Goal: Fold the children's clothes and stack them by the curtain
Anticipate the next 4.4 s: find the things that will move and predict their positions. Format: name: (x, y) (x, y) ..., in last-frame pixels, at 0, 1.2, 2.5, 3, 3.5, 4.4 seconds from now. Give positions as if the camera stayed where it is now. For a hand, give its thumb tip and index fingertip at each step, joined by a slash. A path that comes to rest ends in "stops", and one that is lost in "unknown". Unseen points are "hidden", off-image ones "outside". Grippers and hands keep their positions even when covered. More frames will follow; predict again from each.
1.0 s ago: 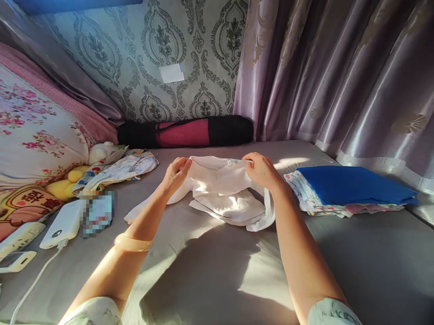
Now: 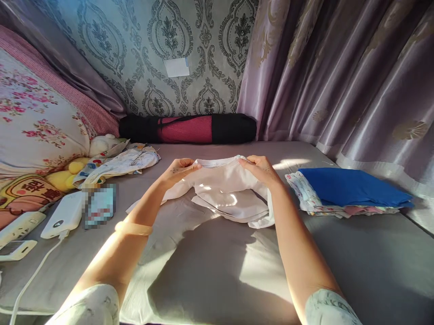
white long-sleeved child's shirt: (224, 189) (207, 182) (216, 145) (213, 145) (196, 182) (210, 220)
left hand: (202, 165)/(195, 172) (161, 128)/(160, 130) unknown
right hand: (238, 160)/(253, 169) (258, 137)/(262, 142) (267, 98)/(262, 105) (271, 101)/(263, 103) (305, 79)/(289, 98) (236, 173)/(236, 174)

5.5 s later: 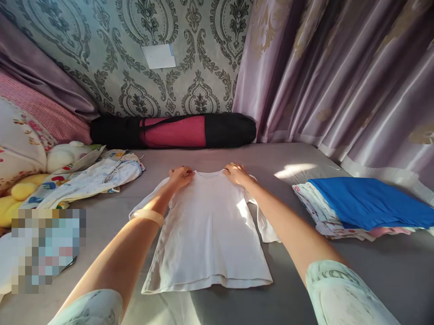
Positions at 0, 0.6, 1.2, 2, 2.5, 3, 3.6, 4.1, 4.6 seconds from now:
white long-sleeved child's shirt: (210, 226) (211, 220) (212, 217) (210, 218) stops
left hand: (192, 173)/(191, 175) (197, 172)/(194, 167) (238, 185)/(239, 179) (246, 189)/(241, 178) (246, 191)/(241, 178) (247, 192)/(241, 178) (244, 193)/(238, 183) (208, 213)/(208, 200) unknown
right hand: (224, 171)/(224, 172) (243, 173)/(240, 172) (253, 222)/(259, 218) (303, 193)/(293, 190) (252, 190)/(250, 181) (256, 192)/(258, 184) (261, 192)/(261, 183) (218, 180)/(224, 171) (217, 181)/(222, 171)

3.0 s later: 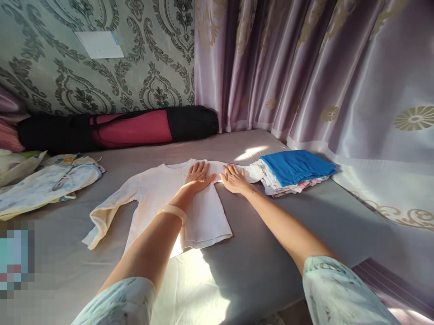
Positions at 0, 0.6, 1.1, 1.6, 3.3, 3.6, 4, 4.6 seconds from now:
left hand: (214, 175)/(208, 165) (210, 176)/(206, 169) (178, 197)/(178, 188) unknown
right hand: (221, 174)/(223, 167) (225, 172)/(226, 166) (186, 169)/(192, 160) (186, 170)/(191, 160) (138, 183)/(144, 172) (138, 182)/(147, 172) (141, 182)/(147, 172) (145, 181)/(147, 172)

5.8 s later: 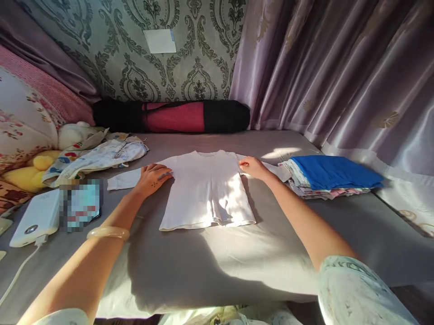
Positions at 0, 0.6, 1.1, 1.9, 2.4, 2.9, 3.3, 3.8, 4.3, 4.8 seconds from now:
left hand: (169, 175)/(171, 172) (168, 176)/(174, 175) (160, 178)/(162, 176) (174, 211)/(163, 221) (166, 214)/(161, 211) (200, 196)/(205, 191) (196, 194)/(190, 182) (199, 185)/(194, 182) (203, 176)/(196, 168) (203, 176)/(194, 168)
right hand: (241, 167)/(237, 166) (245, 173)/(241, 177) (251, 177)/(246, 178) (245, 209)/(253, 214) (252, 209)/(249, 207) (218, 197)/(213, 192) (225, 194)/(227, 181) (220, 189)/(223, 181) (213, 169)/(217, 161) (216, 159)/(221, 152)

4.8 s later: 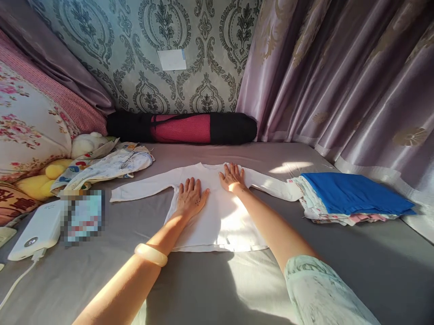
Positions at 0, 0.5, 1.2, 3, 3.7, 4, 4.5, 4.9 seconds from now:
white long-sleeved child's shirt: (213, 204) (213, 204) (213, 204) (213, 204) (214, 205) (216, 205) (220, 204) (225, 203)
left hand: (206, 191)/(198, 181) (192, 190)/(191, 177) (197, 189)/(191, 180) (203, 189)/(193, 184) (239, 181)/(242, 174) (245, 183)/(243, 174) (253, 188)/(244, 172) (255, 191)/(245, 174)
right hand: (221, 172)/(226, 165) (193, 186)/(190, 178) (194, 172)/(191, 165) (285, 182)/(282, 181) (284, 185)/(280, 180) (288, 181)/(282, 177) (292, 165)/(292, 163) (276, 158)/(276, 156)

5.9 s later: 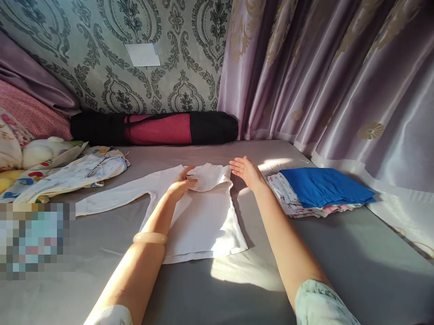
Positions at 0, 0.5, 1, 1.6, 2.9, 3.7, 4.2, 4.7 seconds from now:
left hand: (200, 178)/(196, 167) (185, 173)/(184, 168) (180, 182)/(181, 173) (180, 177)/(182, 170) (192, 179)/(188, 172) (178, 172)/(176, 164) (167, 174)/(167, 161) unknown
right hand: (244, 156)/(232, 158) (229, 172)/(224, 168) (221, 183)/(218, 172) (215, 180)/(214, 169) (206, 176)/(214, 168) (202, 170)/(207, 162) (202, 170)/(207, 162) (186, 173)/(192, 166)

